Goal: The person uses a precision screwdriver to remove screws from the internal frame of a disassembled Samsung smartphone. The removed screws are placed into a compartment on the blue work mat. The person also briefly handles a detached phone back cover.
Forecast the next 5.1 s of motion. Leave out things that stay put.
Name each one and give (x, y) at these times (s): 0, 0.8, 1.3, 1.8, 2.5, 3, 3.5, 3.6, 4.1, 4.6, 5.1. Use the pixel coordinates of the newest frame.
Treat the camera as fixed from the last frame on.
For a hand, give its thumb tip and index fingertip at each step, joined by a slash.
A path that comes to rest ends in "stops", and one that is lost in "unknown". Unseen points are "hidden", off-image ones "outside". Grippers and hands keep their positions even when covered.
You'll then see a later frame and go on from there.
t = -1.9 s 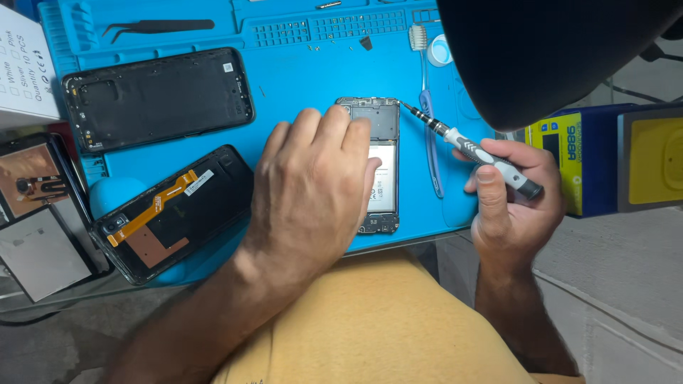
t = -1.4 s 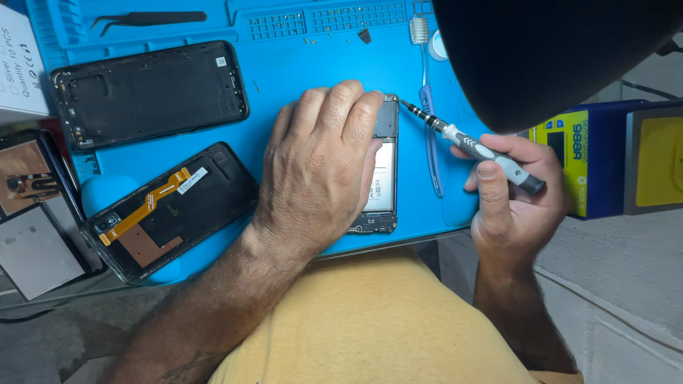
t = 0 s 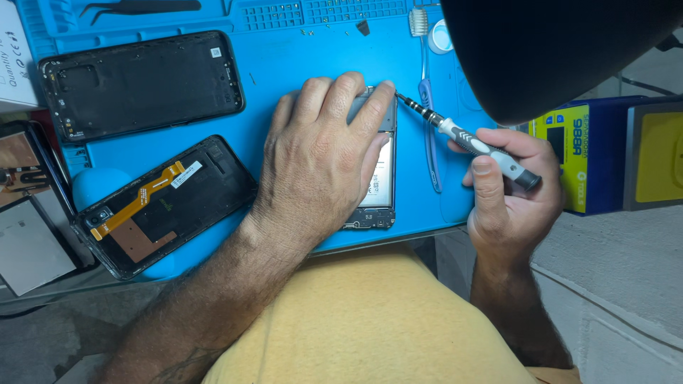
grey and white precision screwdriver: (471, 143) (487, 134) (445, 28) (432, 40) (443, 164) (427, 179) (432, 196) (433, 199) (432, 200) (433, 196) (446, 189)
left hand: (389, 137)/(390, 86) (371, 172)/(351, 112) (354, 202)/(350, 177) (355, 208)/(353, 180) (323, 197)/(291, 165) (315, 195)/(309, 182) (325, 213)/(310, 200) (325, 216)/(310, 203) (328, 216)/(313, 204) (327, 213)/(315, 201) (337, 223)/(306, 190)
right hand: (480, 157)/(488, 133) (503, 149)/(503, 129) (453, 39)/(457, 9) (432, 47)/(432, 24) (495, 157)/(468, 153) (470, 171)/(445, 166) (478, 190)/(453, 183) (479, 193)/(454, 185) (473, 194)/(448, 185) (473, 191)/(451, 182) (491, 184)/(466, 178)

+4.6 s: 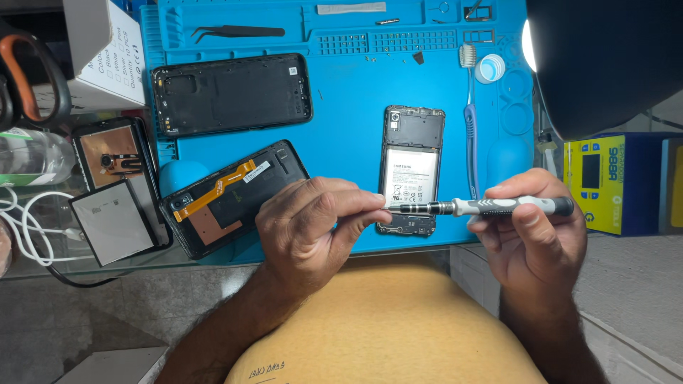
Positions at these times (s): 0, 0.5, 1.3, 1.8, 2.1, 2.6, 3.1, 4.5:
grey and white precision screwdriver: (480, 207) (492, 202) (525, 130) (520, 129) (518, 127) (517, 129) (514, 129) (521, 129)
left hand: (389, 212)/(379, 201) (393, 224)/(373, 191) (404, 224)/(391, 213) (404, 224)/(394, 214) (404, 222)/(394, 214) (417, 184)/(398, 128) (440, 174)/(413, 109) (450, 182)/(430, 108)
right hand: (521, 203)/(497, 196) (538, 198)/(510, 193) (552, 124)/(531, 125) (547, 121)/(528, 124) (545, 119)/(526, 123) (544, 123)/(524, 122) (540, 124)/(523, 124) (558, 127)/(543, 128)

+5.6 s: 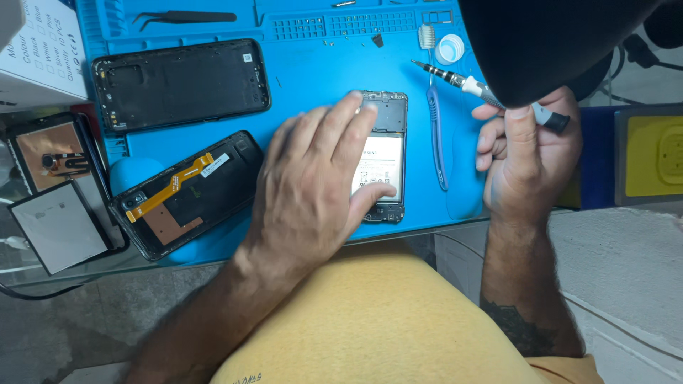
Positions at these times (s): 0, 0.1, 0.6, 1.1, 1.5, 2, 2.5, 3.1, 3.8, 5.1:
grey and white precision screwdriver: (489, 93) (490, 80) (448, 32) (446, 35) (451, 40) (465, 158) (437, 190) (445, 189) (444, 192) (468, 153)
left hand: (392, 191)/(372, 109) (384, 197)/(361, 142) (367, 205)/(356, 176) (371, 208)/(363, 182) (363, 195)/(356, 179) (348, 186)/(346, 169) (336, 183)/(335, 161) (337, 188)/(334, 174) (329, 185)/(339, 179) (226, 240)/(126, 154)
right hand: (518, 102)/(513, 96) (513, 90)/(511, 74) (464, 32)/(457, 24) (458, 34)/(451, 27) (472, 44)/(464, 31) (501, 167)/(488, 152) (475, 204)/(465, 182) (485, 199)/(470, 179) (483, 199)/(467, 178) (501, 161)/(489, 145)

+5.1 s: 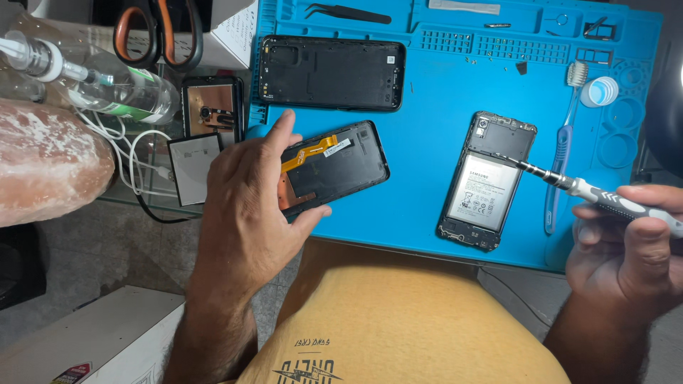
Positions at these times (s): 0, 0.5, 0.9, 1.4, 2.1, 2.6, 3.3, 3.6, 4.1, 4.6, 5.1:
grey and white precision screwdriver: (601, 197) (602, 202) (601, 203) (604, 198) (640, 167) (613, 158) (611, 157) (610, 157) (637, 164) stops
black phone panel with orange flex cable: (322, 169) (315, 85) (315, 80) (313, 72) (313, 82) stops
left hand: (330, 215)/(287, 119) (356, 120)/(275, 84) (362, 98)/(270, 36) (371, 102)/(271, 33) (462, 123)/(464, 127) (474, 101)/(480, 113) (470, 115)/(483, 132) (483, 116)/(484, 132) (474, 112)/(476, 139) (486, 117)/(485, 137) (469, 104)/(472, 130)
right hand: (648, 215)/(629, 194) (648, 223)/(626, 198) (649, 226)/(628, 199) (650, 222)/(631, 196) (678, 169)/(649, 161) (647, 160)/(640, 158) (641, 156)/(636, 154) (641, 156)/(636, 154) (679, 166)/(656, 160) (678, 170)/(649, 158) (675, 170)/(647, 159)

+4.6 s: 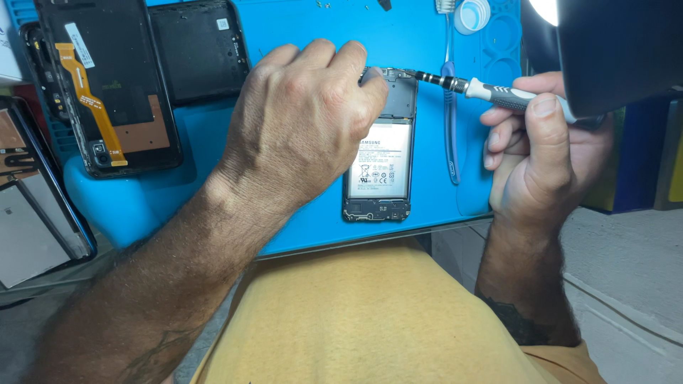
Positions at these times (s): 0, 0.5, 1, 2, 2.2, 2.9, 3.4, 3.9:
grey and white precision screwdriver: (504, 97) (503, 97) (502, 99) (486, 91) (479, 79) (544, 133) (485, 196) (408, 23)
left hand: (348, 78)/(353, 102) (328, 66)/(336, 98) (339, 72)/(344, 101) (372, 80)/(363, 63) (369, 80)/(359, 71) (367, 77)/(358, 57) (365, 82)/(348, 70) (357, 78)/(343, 73)
right hand: (543, 97)/(518, 88) (540, 98)/(516, 89) (538, 100)/(515, 89) (530, 91)/(517, 77) (517, 68)/(505, 60) (615, 127)/(613, 92) (484, 240)/(449, 168) outside/(386, 37)

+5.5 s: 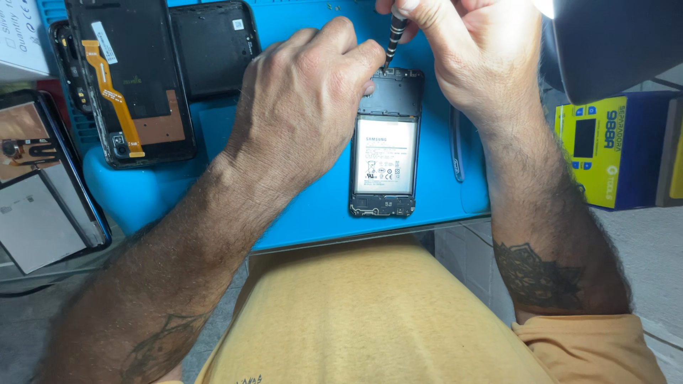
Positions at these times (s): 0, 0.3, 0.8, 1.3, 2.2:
left hand: (371, 79)/(370, 64) (369, 75)/(366, 70) stops

